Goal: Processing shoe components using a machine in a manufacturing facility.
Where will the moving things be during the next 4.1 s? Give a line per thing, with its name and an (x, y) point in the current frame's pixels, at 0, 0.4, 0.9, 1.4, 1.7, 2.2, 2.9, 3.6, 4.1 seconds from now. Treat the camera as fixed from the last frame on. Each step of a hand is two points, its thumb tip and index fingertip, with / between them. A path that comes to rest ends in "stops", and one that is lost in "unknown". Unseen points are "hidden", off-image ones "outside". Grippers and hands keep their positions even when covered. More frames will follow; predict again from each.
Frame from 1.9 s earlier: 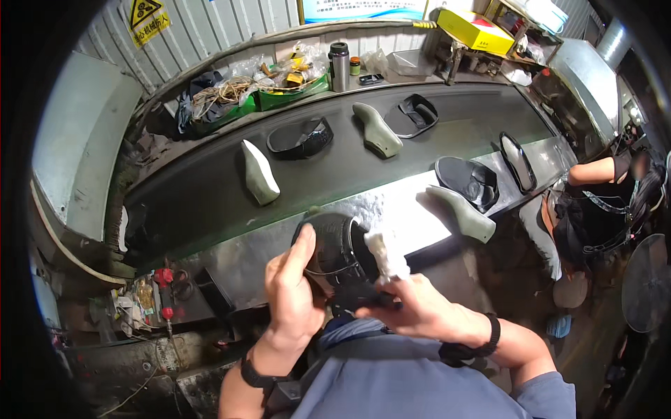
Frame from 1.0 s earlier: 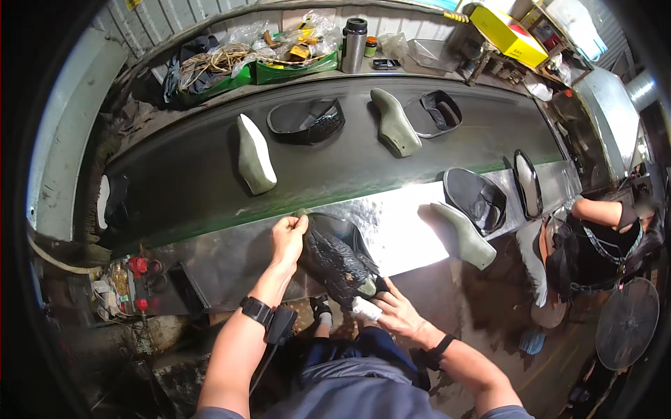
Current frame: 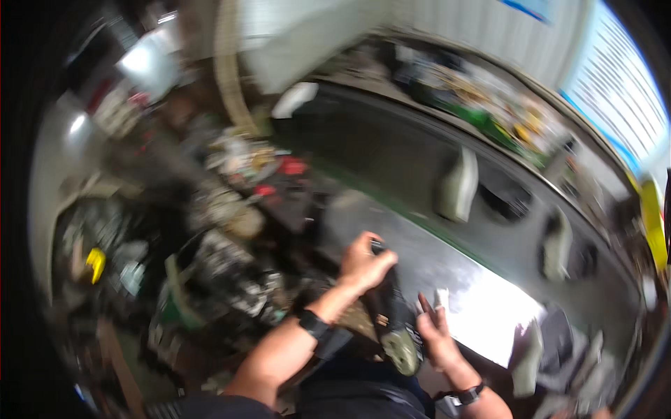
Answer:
glossy black shoe upper: (388, 299) (162, 339) (109, 306) (120, 287) (127, 288) stops
green shoe last: (401, 349) (185, 385) (117, 331) (130, 308) (137, 306) stops
left hand: (392, 254)/(379, 246) (177, 280)/(175, 278) (134, 312)/(140, 309) (147, 303)/(151, 302) (153, 303)/(157, 300) (148, 300)/(155, 291) (154, 303)/(158, 298) (226, 360)/(226, 355) (131, 391)/(129, 377)
right hand: (418, 320)/(425, 302) (220, 319)/(225, 307) (146, 297)/(146, 296) (155, 279)/(158, 275) (157, 276)/(164, 274) (156, 278)/(163, 270) (155, 275)/(164, 273) (158, 293)/(165, 294) (158, 289)/(163, 288)

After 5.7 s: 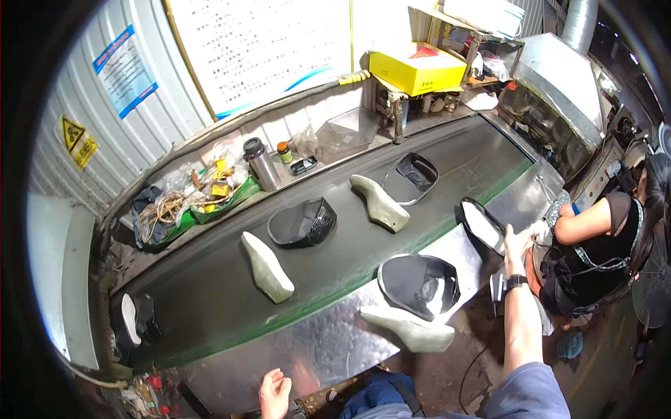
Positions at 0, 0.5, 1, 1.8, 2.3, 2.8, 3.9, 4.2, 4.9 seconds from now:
glossy black shoe upper: (411, 178) (428, 162) (375, 186) (295, 346) (257, 392) (262, 393) hidden hidden hidden
green shoe last: (380, 204) (380, 204) (355, 208) (258, 389) (292, 410) (294, 409) outside hidden hidden
black shoe on a last: (483, 227) (502, 234) (502, 234) hidden hidden hidden hidden hidden hidden
left hand: (301, 375)/(292, 365) (319, 376)/(300, 345) (311, 332)/(305, 317) (268, 391)/(263, 382) (235, 365)/(239, 368) (250, 365)/(240, 366) unknown
right hand: (532, 225)/(552, 225) (442, 180)/(445, 173) (363, 250)/(378, 211) (320, 375)/(329, 362) outside outside/(291, 395) outside unknown

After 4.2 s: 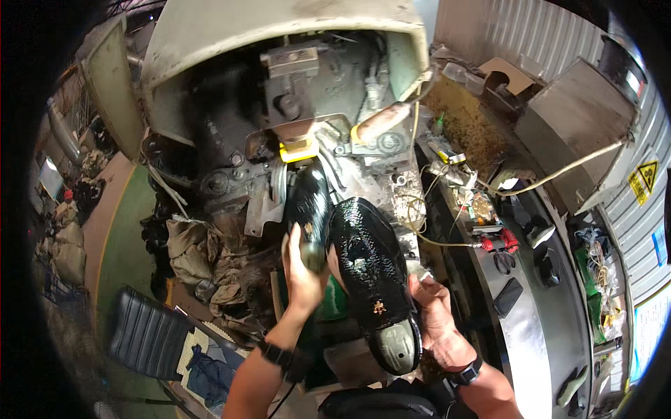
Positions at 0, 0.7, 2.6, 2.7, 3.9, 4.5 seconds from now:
glossy black shoe upper: (309, 204) hidden (248, 360) (236, 355) outside outside
green shoe last: (312, 255) hidden (292, 377) (281, 370) outside outside
glossy black shoe upper: (367, 267) (305, 211) (314, 223) (314, 223) hidden hidden
green shoe last: (397, 346) (336, 276) (328, 269) (328, 269) hidden hidden
left hand: (324, 262)/(292, 230) (293, 237)/(310, 233) (232, 349)/(232, 330) (195, 337)/(203, 320) (536, 397)/(533, 391) outside
right hand: (410, 277)/(405, 282) (341, 233)/(339, 233) (423, 258)/(410, 261) (417, 264)/(401, 267) unknown

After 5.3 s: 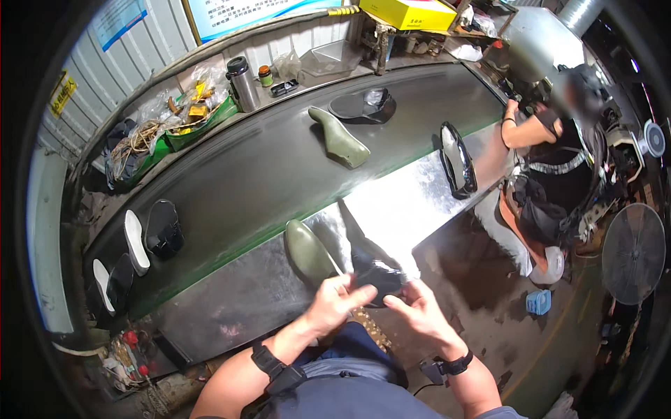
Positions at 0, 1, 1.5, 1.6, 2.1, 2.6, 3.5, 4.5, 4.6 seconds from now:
glossy black shoe upper: (372, 262) (320, 262) (304, 265) (277, 284) outside hidden hidden hidden hidden
green shoe last: (310, 255) (353, 289) (343, 295) (323, 308) outside hidden outside stops
left hand: (370, 293)/(373, 281) (283, 228)/(280, 233) (293, 237)/(278, 236) (265, 252)/(254, 253) outside unknown
right hand: (386, 302)/(389, 282) (349, 316)/(375, 272) (348, 312)/(347, 278) (336, 322)/(330, 281) outside unknown

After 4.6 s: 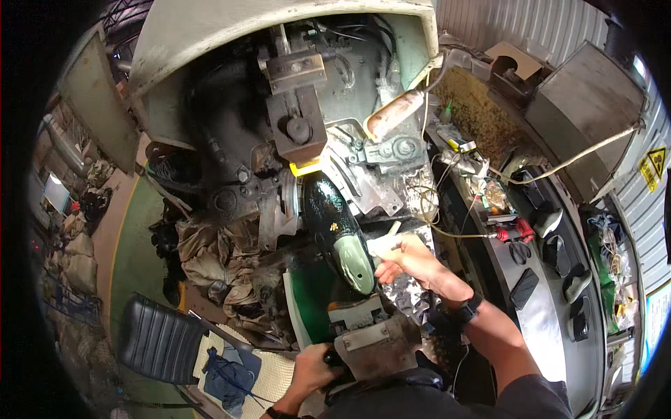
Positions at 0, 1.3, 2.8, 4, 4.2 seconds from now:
glossy black shoe upper: (333, 357) (542, 398) outside stops
glossy black shoe upper: (589, 412) (589, 412) (589, 412) (588, 381) (551, 382)
green shoe last: (583, 405) (583, 405) (583, 405) (555, 369) (535, 338)
left hand: (341, 366)/(333, 345) (535, 361)/(534, 349) (574, 406)/(577, 400) (577, 377)/(580, 356) (555, 350)/(557, 328)
right hand: (381, 251)/(376, 258) (547, 417)/(545, 413) outside/(575, 417) (575, 400)/(574, 406) (554, 404)/(548, 410)

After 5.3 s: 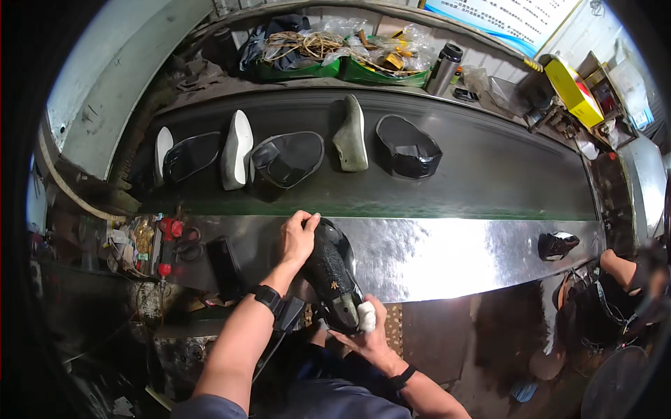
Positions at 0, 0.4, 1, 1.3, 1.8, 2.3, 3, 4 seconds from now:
glossy black shoe upper: (330, 264) (327, 273) (262, 337) outside outside hidden outside hidden
green shoe last: (345, 310) (345, 313) (340, 348) (270, 413) outside outside outside outside
left hand: (315, 215)/(308, 219) (331, 239)/(307, 229) (240, 288)/(228, 286) (146, 379)/(150, 375) outside outside outside outside
right hand: (336, 330)/(357, 300) (344, 329)/(353, 291) (302, 316)/(303, 307) (214, 387)/(211, 371) outside outside/(153, 416) (151, 416)/(150, 408) outside

